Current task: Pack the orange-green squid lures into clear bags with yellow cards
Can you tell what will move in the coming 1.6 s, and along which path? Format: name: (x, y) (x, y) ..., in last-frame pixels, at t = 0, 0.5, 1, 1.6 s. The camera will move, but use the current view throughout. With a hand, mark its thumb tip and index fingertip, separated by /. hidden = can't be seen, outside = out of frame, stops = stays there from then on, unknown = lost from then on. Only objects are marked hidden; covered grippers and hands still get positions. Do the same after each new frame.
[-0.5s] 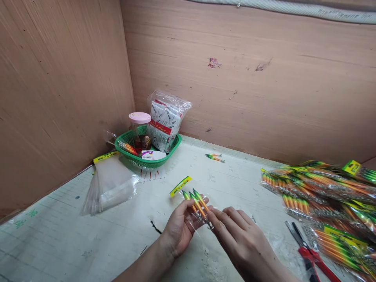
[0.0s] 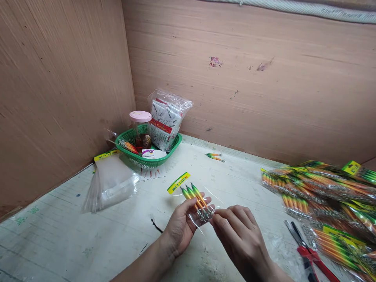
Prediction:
pair of orange-green squid lures: (199, 200) (200, 200) (199, 199) (191, 200)
left hand: (197, 197)/(203, 194) (199, 199)/(203, 194) (197, 198)/(199, 190) (188, 190)/(194, 186)
right hand: (218, 222)/(212, 224) (218, 221)/(216, 219) (223, 215)/(218, 205) (228, 175)/(228, 178)

